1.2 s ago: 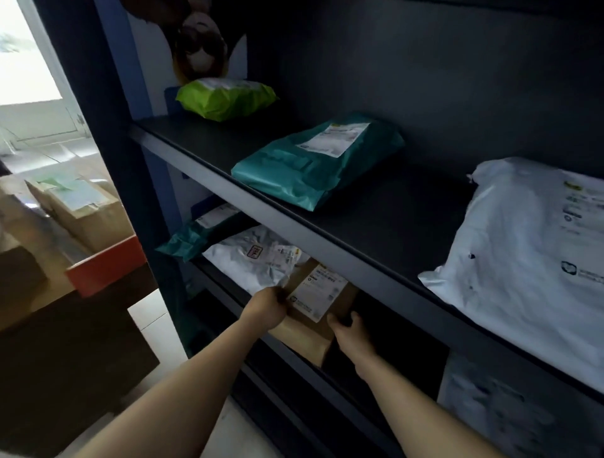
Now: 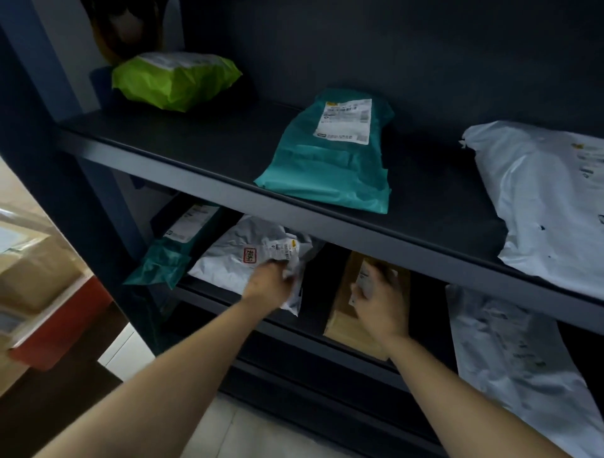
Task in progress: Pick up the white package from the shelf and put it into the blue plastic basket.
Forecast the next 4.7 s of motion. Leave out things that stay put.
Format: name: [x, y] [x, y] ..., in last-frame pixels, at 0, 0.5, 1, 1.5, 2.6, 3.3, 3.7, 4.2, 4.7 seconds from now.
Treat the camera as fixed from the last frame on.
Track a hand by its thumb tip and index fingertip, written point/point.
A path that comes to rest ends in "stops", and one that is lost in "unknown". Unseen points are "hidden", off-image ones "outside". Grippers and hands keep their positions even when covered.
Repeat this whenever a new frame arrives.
white plastic mailer package: [257, 260] [255, 263] [251, 277] [218, 338] hidden hidden hidden hidden hidden
left hand: [292, 275]/[286, 267] [227, 257]/[218, 244] [218, 270]/[220, 274] [164, 325]/[161, 344] outside unknown
right hand: [353, 285]/[365, 258] [284, 273]/[303, 273] [287, 292]/[287, 289] [283, 349]/[284, 347] unknown

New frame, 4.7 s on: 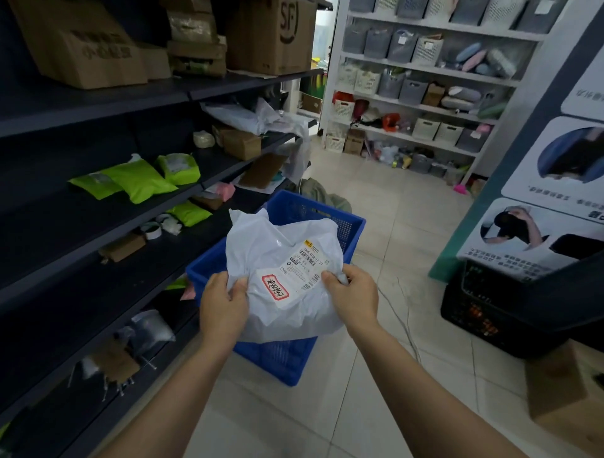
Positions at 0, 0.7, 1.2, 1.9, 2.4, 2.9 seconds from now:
white plastic mailer package: [283, 278] [338, 197] [347, 186] [333, 202] [325, 236] [319, 265]
left hand: [240, 278]/[238, 291] [313, 197]/[314, 203] [327, 187]/[326, 192] [319, 207]/[323, 211] [321, 243]/[323, 246] [317, 275]/[319, 278]
right hand: [324, 270]/[326, 272] [361, 190]/[362, 195] [362, 176]/[362, 181] [340, 193]/[341, 196] [333, 227]/[332, 231] [328, 255]/[328, 258]

